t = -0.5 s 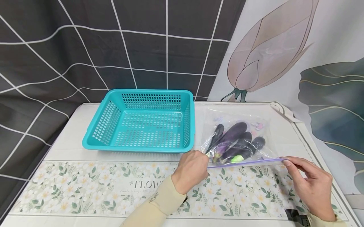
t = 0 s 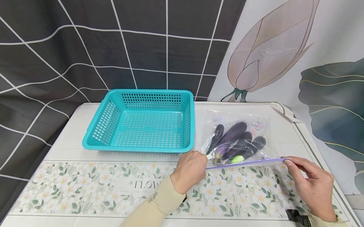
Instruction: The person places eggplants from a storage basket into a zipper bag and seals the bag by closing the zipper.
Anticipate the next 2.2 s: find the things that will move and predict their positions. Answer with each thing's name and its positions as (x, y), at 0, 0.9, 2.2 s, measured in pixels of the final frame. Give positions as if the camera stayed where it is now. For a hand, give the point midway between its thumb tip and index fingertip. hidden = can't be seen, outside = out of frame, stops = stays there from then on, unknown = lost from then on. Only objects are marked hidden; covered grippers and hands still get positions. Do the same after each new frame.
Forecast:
left hand: (201, 170) (201, 172) (226, 163)
right hand: (290, 161) (291, 159) (241, 147)

